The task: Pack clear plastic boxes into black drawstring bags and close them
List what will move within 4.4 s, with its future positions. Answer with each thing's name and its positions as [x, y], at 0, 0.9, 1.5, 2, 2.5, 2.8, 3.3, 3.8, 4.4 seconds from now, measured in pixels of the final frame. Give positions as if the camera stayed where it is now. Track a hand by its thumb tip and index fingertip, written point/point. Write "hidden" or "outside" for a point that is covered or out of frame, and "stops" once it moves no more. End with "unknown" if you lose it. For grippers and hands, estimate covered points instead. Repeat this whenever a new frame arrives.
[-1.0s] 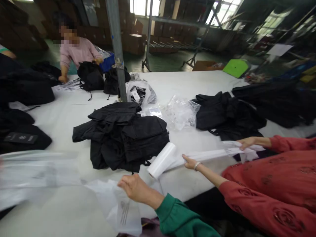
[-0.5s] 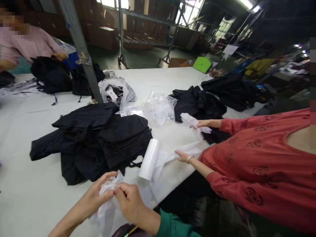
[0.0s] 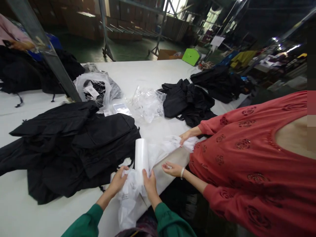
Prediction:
white roll of plastic bags: [142, 158] [138, 158] [138, 158] [136, 162] [152, 152] [152, 152] [152, 152] [152, 152] hidden
bunch of translucent plastic bags: [128, 196] [108, 202] [96, 198] [98, 187] [74, 202] [37, 225] outside [96, 205] [150, 147]
left hand: [129, 174]/[129, 170] [117, 171]/[124, 167] [97, 174]/[99, 172] [95, 160]/[98, 162] [56, 192]/[61, 192] outside unknown
right hand: [147, 169]/[150, 167] [129, 194]/[122, 198] [116, 201]/[109, 193] [127, 186]/[125, 184] [170, 177]/[164, 179] [117, 163]/[112, 158] [91, 189]/[93, 183] [116, 184]/[112, 185] [150, 136]/[149, 137]

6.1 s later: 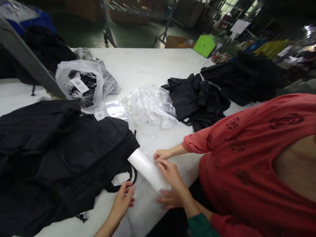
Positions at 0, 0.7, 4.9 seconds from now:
white roll of plastic bags: [149, 170] [136, 189] outside
left hand: [134, 183]/[132, 184] [143, 191]/[138, 184] unknown
right hand: [160, 161]/[157, 160] [134, 232]/[125, 218] [99, 197]/[105, 191]

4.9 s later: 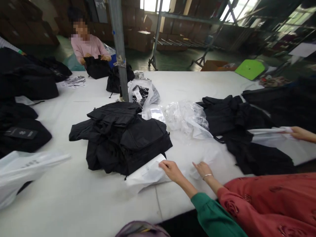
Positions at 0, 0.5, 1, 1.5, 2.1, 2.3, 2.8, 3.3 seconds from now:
white roll of plastic bags: [146, 174] [146, 174] [146, 178] [168, 183] [186, 184] [182, 185] [170, 174] [170, 174]
bunch of translucent plastic bags: hidden [127, 159] [107, 190] [146, 216] [173, 188] [161, 188] [120, 186] [104, 209]
right hand: [154, 164]/[155, 164] [139, 142]/[136, 143] [164, 181]/[168, 166] [179, 196]/[180, 189] [208, 179]/[211, 175] [204, 183]/[201, 185] [144, 195]/[142, 199] [118, 208]/[117, 209]

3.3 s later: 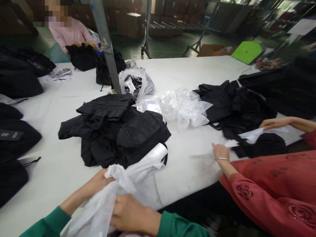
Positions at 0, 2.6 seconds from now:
right hand: [115, 201]/[115, 203] [187, 165]/[183, 164]

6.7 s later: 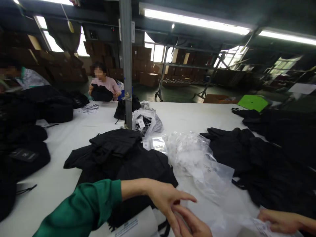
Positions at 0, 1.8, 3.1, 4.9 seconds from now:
bunch of translucent plastic bags: hidden [56, 210] outside [66, 227]
left hand: [179, 231]/[194, 194] [34, 215]/[40, 210] [174, 211]/[177, 211] [64, 201]/[58, 210]
right hand: [165, 207]/[162, 200] outside outside [124, 220]/[125, 226]

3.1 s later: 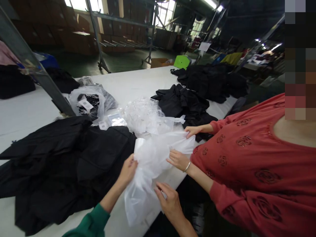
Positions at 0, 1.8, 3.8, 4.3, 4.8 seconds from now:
bunch of translucent plastic bags: [141, 188] outside hidden hidden outside
left hand: [139, 160]/[142, 159] outside unknown
right hand: [158, 187]/[155, 184] [96, 194]/[101, 197] [58, 210]/[58, 184] outside [27, 235]/[61, 186]

